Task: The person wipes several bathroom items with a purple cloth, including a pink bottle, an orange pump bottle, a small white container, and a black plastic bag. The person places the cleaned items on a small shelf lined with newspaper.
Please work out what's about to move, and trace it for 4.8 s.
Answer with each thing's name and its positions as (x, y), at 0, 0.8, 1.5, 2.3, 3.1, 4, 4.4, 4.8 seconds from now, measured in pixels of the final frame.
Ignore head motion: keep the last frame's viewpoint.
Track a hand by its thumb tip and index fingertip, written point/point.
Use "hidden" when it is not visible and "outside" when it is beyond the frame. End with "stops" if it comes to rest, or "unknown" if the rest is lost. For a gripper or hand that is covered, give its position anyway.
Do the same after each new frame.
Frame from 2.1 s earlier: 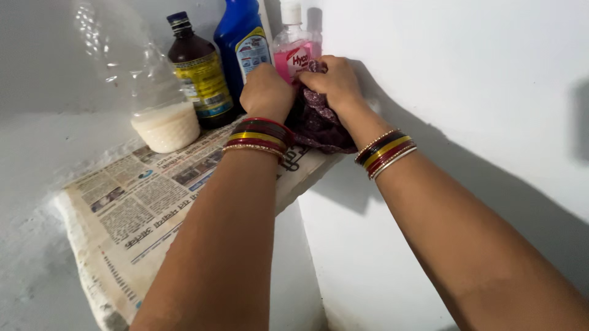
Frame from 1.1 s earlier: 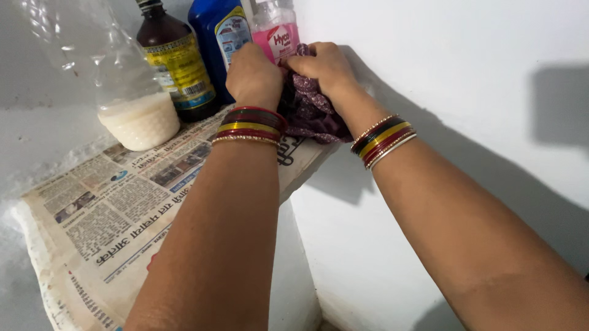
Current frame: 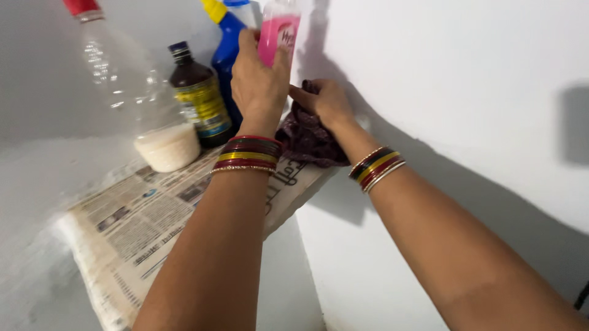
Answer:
pink liquid bottle with white cap: (279, 39) outside outside hidden outside outside outside outside
purple patterned cloth: (308, 136) outside hidden hidden outside outside outside outside
left hand: (284, 46)/(260, 37) outside outside unknown
right hand: (291, 91)/(306, 100) outside unknown

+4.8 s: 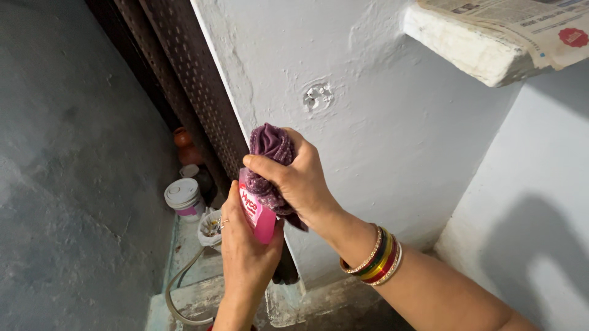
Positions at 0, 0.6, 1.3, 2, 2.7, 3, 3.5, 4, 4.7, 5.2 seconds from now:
pink liquid bottle with white cap: (257, 210) (240, 205) (183, 131) (212, 166) (115, 120) (133, 178) (106, 177) (116, 181) (139, 218) (146, 231)
purple patterned cloth: (270, 170) (272, 180) (231, 145) (185, 118) (140, 146) (135, 116) (83, 51) (161, 138) (193, 186) (182, 177)
left hand: (276, 222)/(231, 183) (246, 220)/(256, 190) (204, 124)/(194, 120) (165, 134)/(177, 112) (90, 120)/(133, 111) (87, 149)/(115, 146) (57, 150)/(88, 151) (57, 161)/(81, 149) (77, 204)/(132, 182) (93, 211)/(160, 185)
right hand: (250, 158)/(257, 145) (238, 164)/(235, 144) (234, 122)/(223, 126) (176, 84)/(177, 100) (137, 123)/(151, 124) (136, 81)/(142, 82) (118, 76)/(103, 36) (136, 103)/(145, 90) (139, 140)/(146, 148) (167, 123)/(161, 132)

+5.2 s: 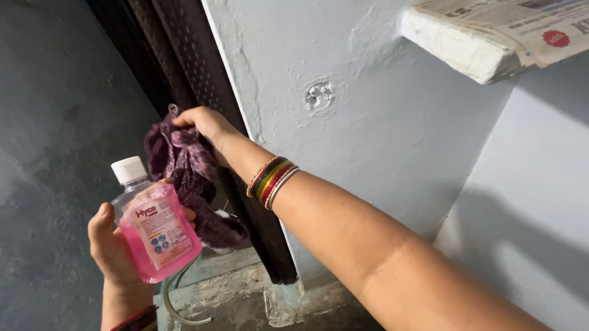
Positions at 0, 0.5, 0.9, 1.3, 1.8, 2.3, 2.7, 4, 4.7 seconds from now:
pink liquid bottle with white cap: (154, 227) (117, 219) (125, 217) (136, 234) (172, 217) (134, 162) (109, 150) (179, 212) (223, 237)
purple patterned cloth: (189, 175) (196, 201) (199, 200) (229, 186) (158, 172) (154, 190) (138, 172) (236, 224) (243, 227)
left hand: (103, 206)/(167, 182) (51, 208)/(99, 177) (61, 193)/(124, 174) (86, 187)/(171, 183) (109, 189)/(145, 157) (78, 168)/(137, 149) (41, 147)/(113, 118) (187, 190)/(154, 189) (232, 229)/(218, 216)
right hand: (175, 121)/(169, 130) (171, 236)/(123, 154) (189, 212)/(147, 153) (219, 183)/(169, 151) (172, 158)/(137, 121) (147, 222)/(135, 185) (133, 196)/(115, 165) (225, 203)/(221, 199) (233, 209)/(233, 199)

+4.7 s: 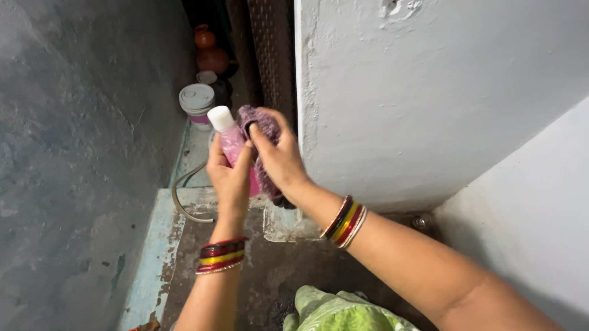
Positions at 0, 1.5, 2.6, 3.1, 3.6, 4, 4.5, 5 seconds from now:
pink liquid bottle with white cap: (236, 152) hidden outside outside outside outside outside outside
purple patterned cloth: (261, 147) outside outside outside outside outside outside outside
right hand: (255, 124)/(256, 113) outside outside outside outside outside outside outside

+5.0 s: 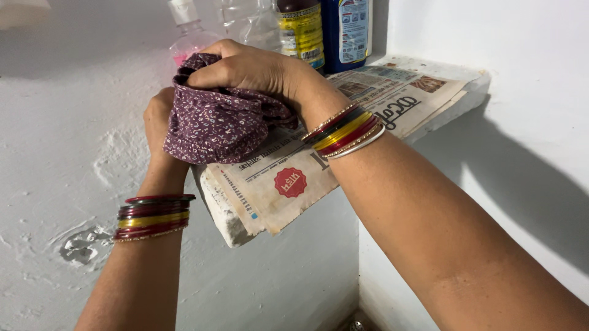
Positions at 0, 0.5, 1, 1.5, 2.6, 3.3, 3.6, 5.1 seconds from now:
pink liquid bottle with white cap: (193, 45) (195, 63) (195, 63) hidden hidden hidden hidden hidden
purple patterned cloth: (221, 115) (219, 113) (125, 155) outside hidden hidden hidden hidden
left hand: (192, 100)/(188, 104) (189, 98)/(173, 88) (11, 142)/(107, 133) outside unknown
right hand: (193, 83)/(189, 90) (195, 85)/(188, 89) (87, 121)/(110, 120) outside outside unknown

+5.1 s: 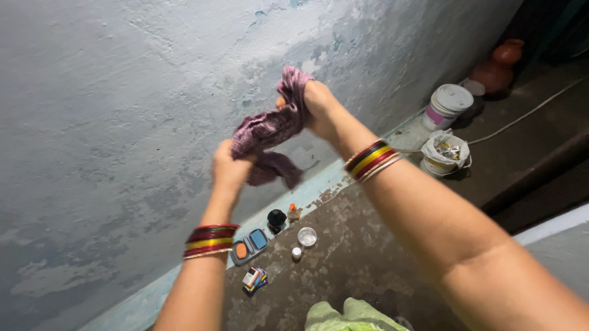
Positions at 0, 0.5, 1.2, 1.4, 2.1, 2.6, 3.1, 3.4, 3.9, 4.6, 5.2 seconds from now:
purple patterned cloth: (271, 129) (247, 132) (310, 110) (301, 87) (328, 98) (320, 109) (330, 109) (331, 118) (324, 156) (332, 232) (312, 203)
left hand: (256, 154)/(247, 146) (240, 127)/(244, 124) (310, 94)/(298, 92) (289, 56)/(275, 43) (316, 110)/(318, 92) (312, 129)/(318, 97) (334, 141)/(331, 102) (341, 156)/(337, 116) (342, 184)/(335, 158) (346, 247)/(341, 232) (304, 211)/(298, 201)
right hand: (288, 81)/(284, 93) (251, 155)/(238, 97) (293, 66)/(282, 76) (300, 47)/(280, 56) (321, 60)/(318, 69) (317, 90)/(332, 83) (328, 97)/(347, 84) (324, 114)/(341, 97) (315, 160)/(337, 141) (329, 235)/(331, 227) (312, 204)/(313, 196)

